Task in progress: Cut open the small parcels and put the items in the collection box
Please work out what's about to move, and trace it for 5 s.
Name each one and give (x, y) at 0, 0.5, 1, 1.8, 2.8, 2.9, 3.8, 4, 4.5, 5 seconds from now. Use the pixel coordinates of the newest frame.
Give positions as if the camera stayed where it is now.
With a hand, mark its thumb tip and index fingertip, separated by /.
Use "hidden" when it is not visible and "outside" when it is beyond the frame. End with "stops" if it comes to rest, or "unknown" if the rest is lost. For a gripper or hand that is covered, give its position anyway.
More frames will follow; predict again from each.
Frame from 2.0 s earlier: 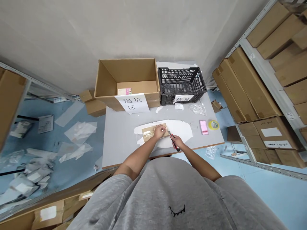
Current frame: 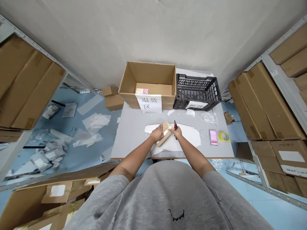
red and black utility knife: (176, 127) (176, 128) (176, 129) (177, 131) (171, 137) (171, 137) (171, 139) (171, 136) (180, 131) (175, 129)
left hand: (163, 134)/(163, 124) (161, 135)/(163, 127) (167, 132)/(165, 125) (167, 130)/(167, 124) (168, 131)/(167, 124) (168, 130)/(167, 124) (169, 130)/(167, 124) (169, 130)/(167, 125) (170, 134)/(168, 125) (170, 141)/(169, 132)

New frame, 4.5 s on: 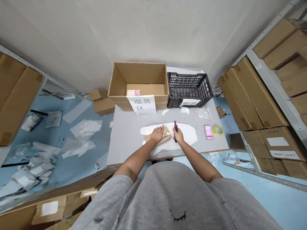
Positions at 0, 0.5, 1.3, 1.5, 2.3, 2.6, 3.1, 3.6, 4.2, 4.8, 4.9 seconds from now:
red and black utility knife: (176, 130) (172, 129) (170, 127) (177, 139) (176, 140) (182, 144) (178, 132) (179, 135) stops
left hand: (167, 134)/(164, 125) (167, 141)/(165, 133) (169, 136)/(167, 133) (168, 135)/(167, 133) (169, 134)/(168, 134) (166, 133)/(165, 132) (158, 135)/(154, 128) (151, 134)/(149, 129) (148, 132)/(144, 131) (151, 139)/(147, 132) (146, 137)/(145, 131)
right hand: (171, 128)/(173, 131) (166, 132)/(169, 131) (167, 129)/(170, 129) (173, 132)/(174, 134) (171, 136)/(173, 139) (177, 138)/(177, 140) (177, 135)/(177, 130) (167, 131)/(167, 132) (166, 139)/(161, 130) (163, 138)/(161, 129) (166, 135)/(163, 127)

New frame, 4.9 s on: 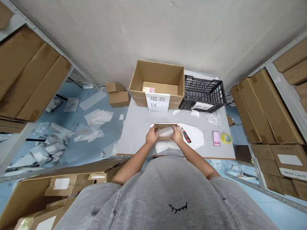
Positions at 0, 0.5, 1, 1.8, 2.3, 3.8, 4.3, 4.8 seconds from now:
left hand: (156, 132)/(155, 127) (152, 132)/(154, 130) (160, 141)/(155, 128) (164, 132)/(165, 125) (163, 133)/(161, 134) (160, 131)/(160, 124) unknown
right hand: (174, 134)/(173, 126) (179, 132)/(177, 130) (170, 140)/(177, 128) (169, 142)/(171, 136) (171, 138)/(171, 133) (169, 129)/(167, 121) (169, 132)/(168, 120) (170, 129)/(168, 120)

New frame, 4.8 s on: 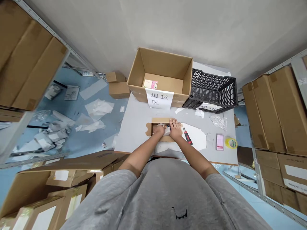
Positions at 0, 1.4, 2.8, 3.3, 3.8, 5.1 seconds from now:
small colorful yellow product box: hidden (175, 116) (161, 108) (168, 111) (169, 112) (154, 102)
left hand: (165, 127)/(163, 127) (158, 128)/(160, 124) (168, 111)/(172, 110) (171, 112)/(169, 109) (171, 113)/(170, 108) (146, 103)/(145, 94)
right hand: (171, 130)/(170, 119) (182, 115)/(184, 117) (167, 120)/(163, 111) (174, 116)/(177, 107) (173, 121)/(171, 117) (158, 101)/(159, 96)

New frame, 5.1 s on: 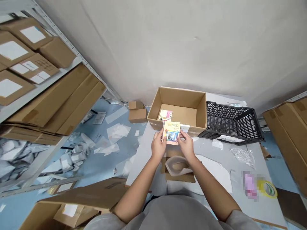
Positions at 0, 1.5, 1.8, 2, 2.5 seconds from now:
small taped cardboard parcel with white padding: (178, 167) (195, 174) (292, 169) outside hidden
small colorful yellow product box: (171, 133) (171, 116) stops
left hand: (165, 137)/(164, 128) (185, 166)/(181, 166) (273, 156)/(263, 145) (272, 156)/(264, 142) (181, 171)/(182, 168)
right hand: (177, 136)/(177, 130) (209, 175)/(211, 175) unknown

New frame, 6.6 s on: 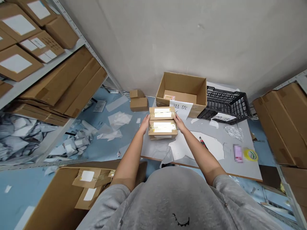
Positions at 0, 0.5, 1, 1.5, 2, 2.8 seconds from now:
red and black utility knife: (203, 142) (203, 142) (203, 142) (207, 145) (202, 143) (190, 141)
small cardboard parcel with white label: (163, 114) (185, 113) (209, 137) (191, 141) stops
left hand: (153, 114)/(153, 115) (175, 124)/(167, 106) (198, 145)/(196, 122) (187, 147)/(181, 132) (191, 142)/(181, 134) (187, 146)/(185, 138)
right hand: (173, 116)/(174, 113) (200, 123)/(202, 116) (224, 146)/(222, 141) (203, 143)/(200, 143) (203, 146)/(203, 143) (191, 141)/(189, 140)

